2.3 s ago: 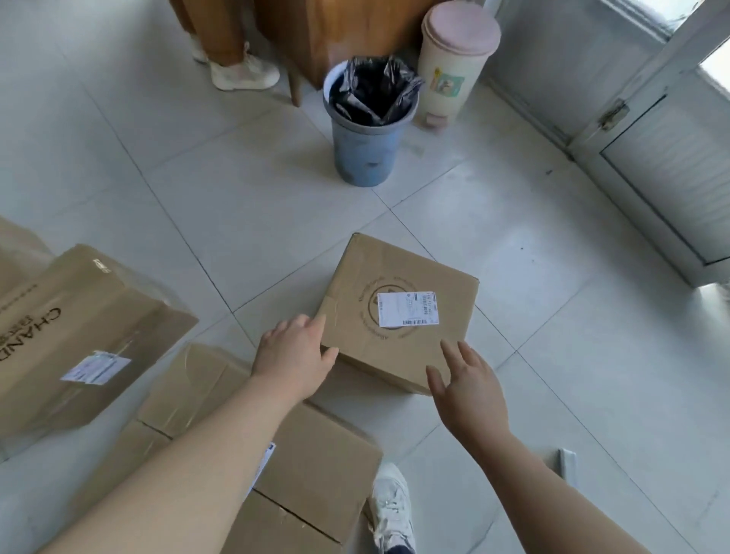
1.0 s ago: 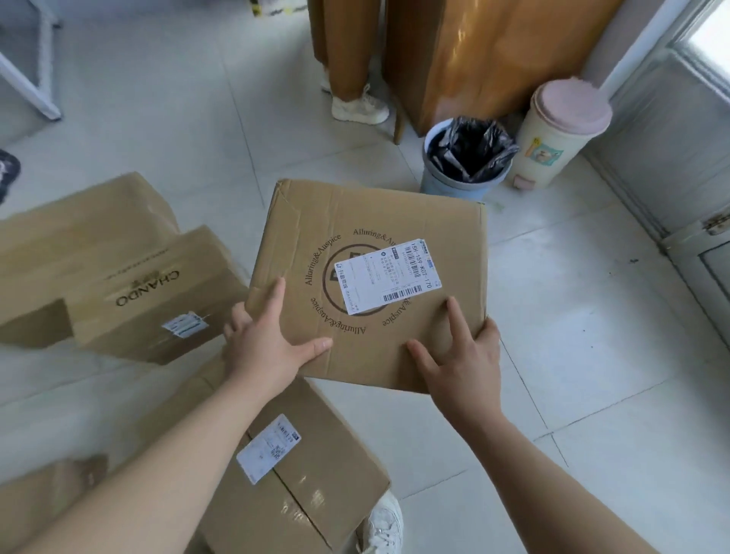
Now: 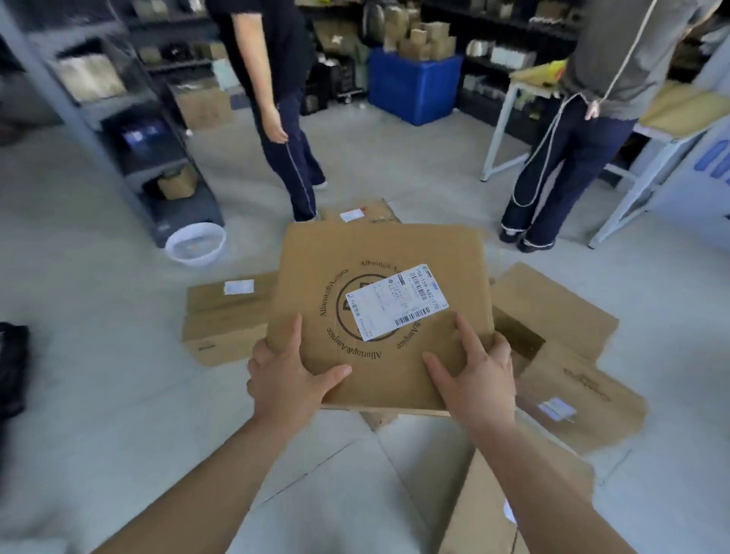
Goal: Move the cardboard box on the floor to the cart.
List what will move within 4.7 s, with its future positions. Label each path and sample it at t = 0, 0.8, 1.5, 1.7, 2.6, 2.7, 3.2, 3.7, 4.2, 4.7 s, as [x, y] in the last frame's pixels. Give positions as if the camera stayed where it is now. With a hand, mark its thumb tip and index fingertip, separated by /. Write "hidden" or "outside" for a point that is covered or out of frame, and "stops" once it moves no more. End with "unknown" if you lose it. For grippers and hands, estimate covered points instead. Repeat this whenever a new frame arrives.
cardboard box with round logo and pink tape: [382, 314] outside hidden hidden outside outside outside outside outside outside
left hand: [349, 361]/[292, 308] outside unknown
right hand: [427, 350]/[461, 311] outside unknown

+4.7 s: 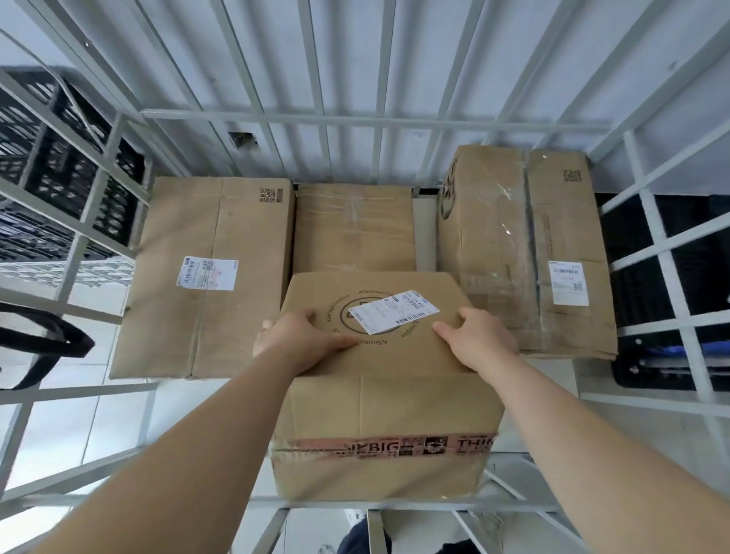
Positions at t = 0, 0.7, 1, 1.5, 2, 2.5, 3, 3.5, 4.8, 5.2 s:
cardboard box with round logo and pink tape: [382, 379] [367, 377] [368, 399] [367, 407] [357, 337] [338, 320] [346, 322] [363, 386] [366, 404] [363, 407]
left hand: [360, 334]/[311, 307] [342, 388]/[295, 341] [346, 401]/[302, 323] [347, 373]/[288, 311] [331, 306]/[227, 222] [300, 304]/[240, 279] [293, 278]/[253, 279] [327, 381]/[276, 308] [342, 453]/[309, 350] [341, 453]/[310, 359]
right hand: [436, 317]/[454, 315] [422, 366]/[456, 338] [405, 398]/[457, 335] [418, 369]/[474, 330] [423, 298]/[516, 234] [426, 290]/[452, 267] [424, 325]/[442, 305] [416, 364]/[453, 317] [401, 430]/[427, 346] [398, 432]/[423, 351]

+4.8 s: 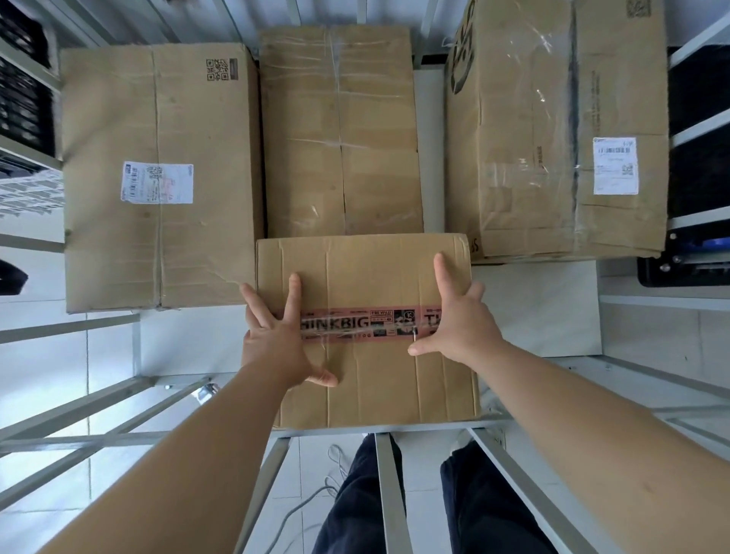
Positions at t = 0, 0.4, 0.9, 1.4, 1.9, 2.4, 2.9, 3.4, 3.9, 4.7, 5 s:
left hand: [342, 381]/[290, 269] [342, 379]/[294, 280] [341, 349]/[300, 274] [426, 142]/[405, 115] unknown
right hand: [409, 353]/[439, 254] [405, 353]/[433, 261] [401, 334]/[423, 258] [591, 132]/[617, 45] unknown

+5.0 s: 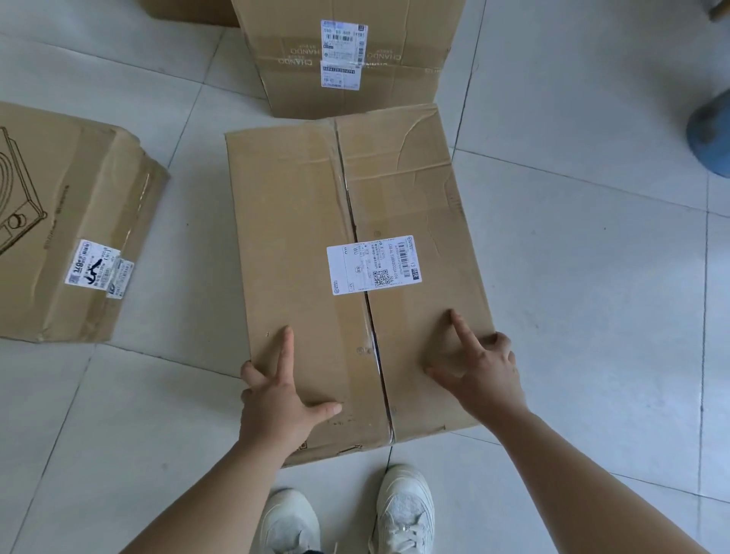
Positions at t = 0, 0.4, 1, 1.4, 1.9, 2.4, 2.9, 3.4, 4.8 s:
large plain cardboard box with center seam and white label: [359, 280] [340, 262] hidden hidden hidden hidden hidden hidden hidden
left hand: [341, 405]/[285, 327] [301, 364]/[232, 287] unknown
right hand: [426, 367]/[456, 307] [426, 316]/[462, 264] unknown

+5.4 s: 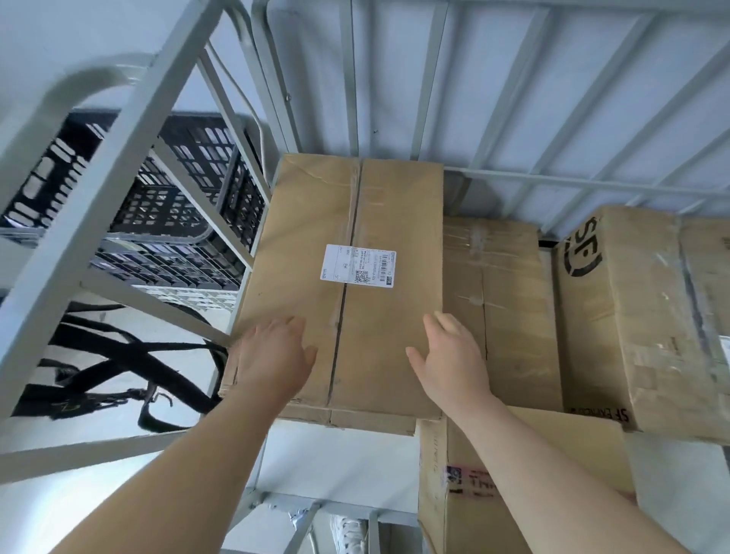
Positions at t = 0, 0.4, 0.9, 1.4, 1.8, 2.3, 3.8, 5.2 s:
left hand: [314, 338]/[300, 321] [450, 300]/[421, 269] unknown
right hand: [411, 343]/[426, 320] [601, 317]/[611, 273] unknown

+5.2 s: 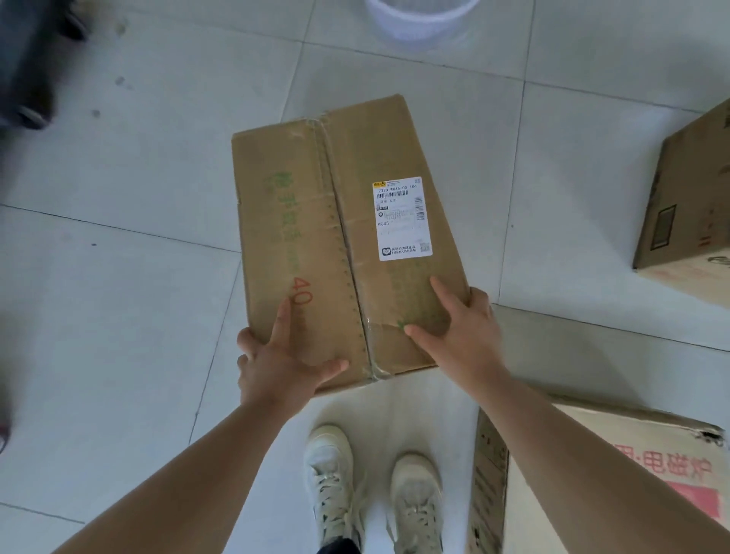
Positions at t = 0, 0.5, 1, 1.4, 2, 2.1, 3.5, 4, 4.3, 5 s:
cardboard box with red 40 and green print: [344, 246] [124, 110] hidden hidden hidden hidden hidden hidden hidden hidden
left hand: [345, 359]/[284, 292] outside unknown
right hand: [407, 325]/[436, 273] [240, 140]/outside unknown

